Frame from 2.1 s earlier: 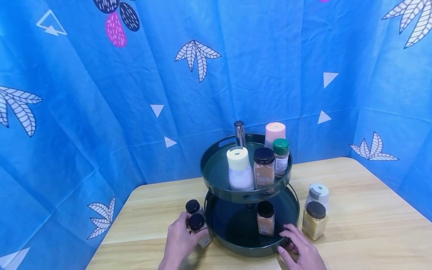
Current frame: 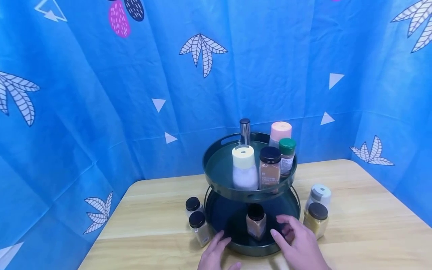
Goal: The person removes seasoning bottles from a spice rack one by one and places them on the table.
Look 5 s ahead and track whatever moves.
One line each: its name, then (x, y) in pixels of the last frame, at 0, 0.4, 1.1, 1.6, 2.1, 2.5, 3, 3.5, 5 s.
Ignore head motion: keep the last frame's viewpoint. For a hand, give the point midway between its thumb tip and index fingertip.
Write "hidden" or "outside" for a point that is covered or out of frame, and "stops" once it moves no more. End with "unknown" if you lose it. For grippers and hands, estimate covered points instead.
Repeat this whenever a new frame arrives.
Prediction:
square jar of tan spice with black lid: (256, 222) (256, 220) (256, 221) (258, 221) (259, 221) (262, 220) (266, 220) (268, 219) (282, 215)
right hand: (270, 226) (257, 222) (256, 225) (256, 225) (258, 223) (261, 222) (265, 219) (269, 219) (283, 213)

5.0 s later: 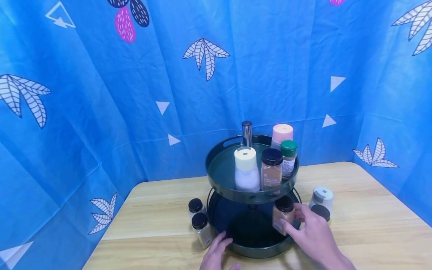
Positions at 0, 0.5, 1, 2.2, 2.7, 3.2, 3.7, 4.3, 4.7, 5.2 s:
square jar of tan spice with black lid: (283, 215) (288, 215) (293, 214) (314, 209) (331, 203) (347, 203) (351, 206) (345, 213) (342, 218) (340, 221)
right hand: (285, 214) (289, 214) (295, 213) (317, 209) (335, 204) (352, 203) (358, 206) (350, 213) (346, 218) (343, 220)

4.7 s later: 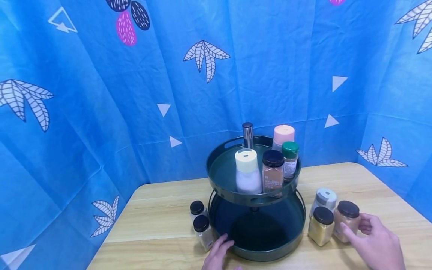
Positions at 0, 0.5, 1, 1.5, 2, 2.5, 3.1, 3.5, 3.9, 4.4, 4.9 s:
left hand: (236, 255) (236, 256) (236, 255) (237, 256) (232, 249) (225, 206) (245, 165) (246, 164) (247, 163) (244, 160) (239, 158)
right hand: (350, 220) (348, 223) (348, 224) (350, 224) (362, 211) (308, 199) (259, 200) stops

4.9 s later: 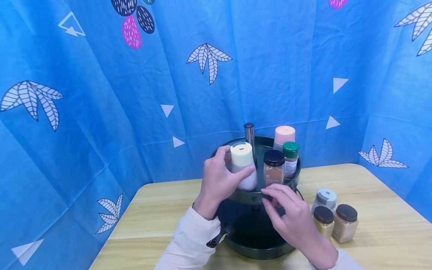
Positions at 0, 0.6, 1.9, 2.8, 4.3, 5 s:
white shaker with pale yellow cap: (244, 166) (242, 164) (231, 161) (217, 162) (201, 168) (197, 172)
left hand: (240, 157) (239, 156) (227, 152) (213, 153) (197, 160) (193, 165)

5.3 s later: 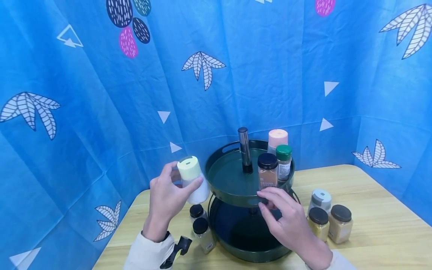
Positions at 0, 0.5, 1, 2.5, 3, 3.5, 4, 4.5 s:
white shaker with pale yellow cap: (193, 180) (191, 187) (192, 193) (200, 211) (203, 216) (202, 221) (205, 226) (208, 235)
left hand: (188, 172) (187, 179) (188, 184) (196, 202) (199, 208) (200, 213) (203, 219) (206, 227)

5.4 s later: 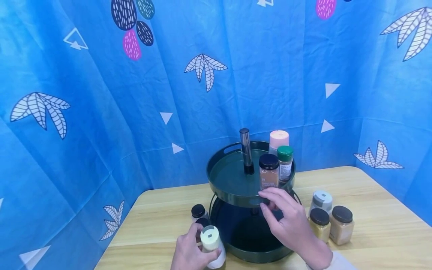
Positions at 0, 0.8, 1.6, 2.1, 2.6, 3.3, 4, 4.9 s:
shaker with pink cap: (279, 148) (279, 148) (279, 148) (279, 148) (279, 148) (276, 164) (276, 162) (277, 158)
left hand: (211, 242) (211, 249) (210, 221) (269, 211) (263, 207) (226, 193) stops
right hand: (258, 201) (258, 200) (266, 192) (303, 159) (298, 156) (278, 160) (276, 159) (277, 153)

